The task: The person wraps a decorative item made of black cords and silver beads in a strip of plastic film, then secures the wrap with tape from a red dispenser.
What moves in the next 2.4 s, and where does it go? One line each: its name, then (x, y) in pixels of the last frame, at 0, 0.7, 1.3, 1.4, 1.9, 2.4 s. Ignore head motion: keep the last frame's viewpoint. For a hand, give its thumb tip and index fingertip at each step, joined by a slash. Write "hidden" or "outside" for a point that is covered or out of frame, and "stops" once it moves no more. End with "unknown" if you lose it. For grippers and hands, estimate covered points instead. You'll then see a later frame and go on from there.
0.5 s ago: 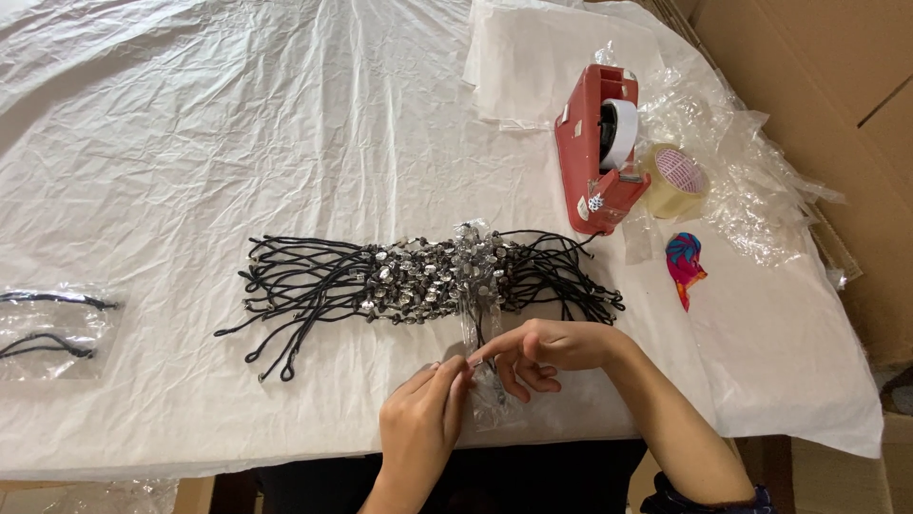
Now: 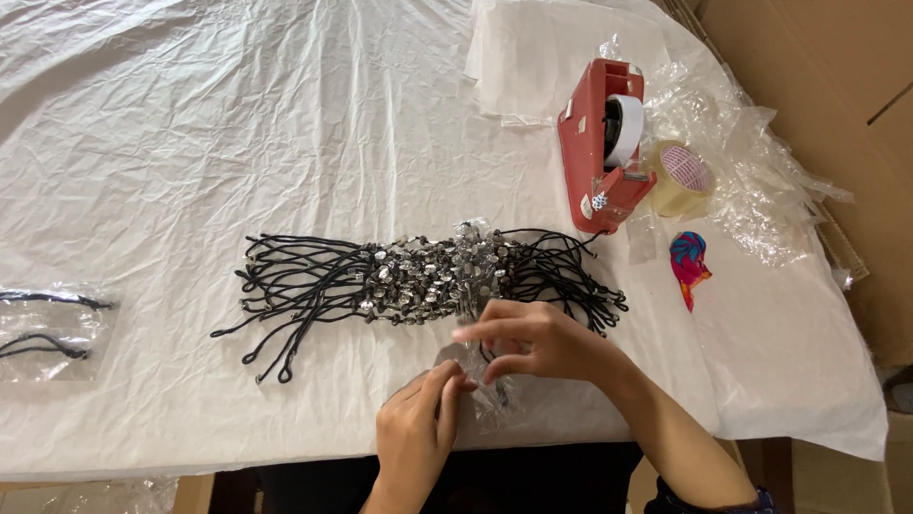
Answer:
left hand: (457, 379)/(461, 371) (472, 385)/(463, 351) (520, 445)/(516, 411) stops
right hand: (485, 382)/(458, 331) (493, 393)/(460, 299) (491, 389)/(461, 298) (492, 387)/(461, 300) (490, 350)/(500, 352) (486, 359)/(501, 360)

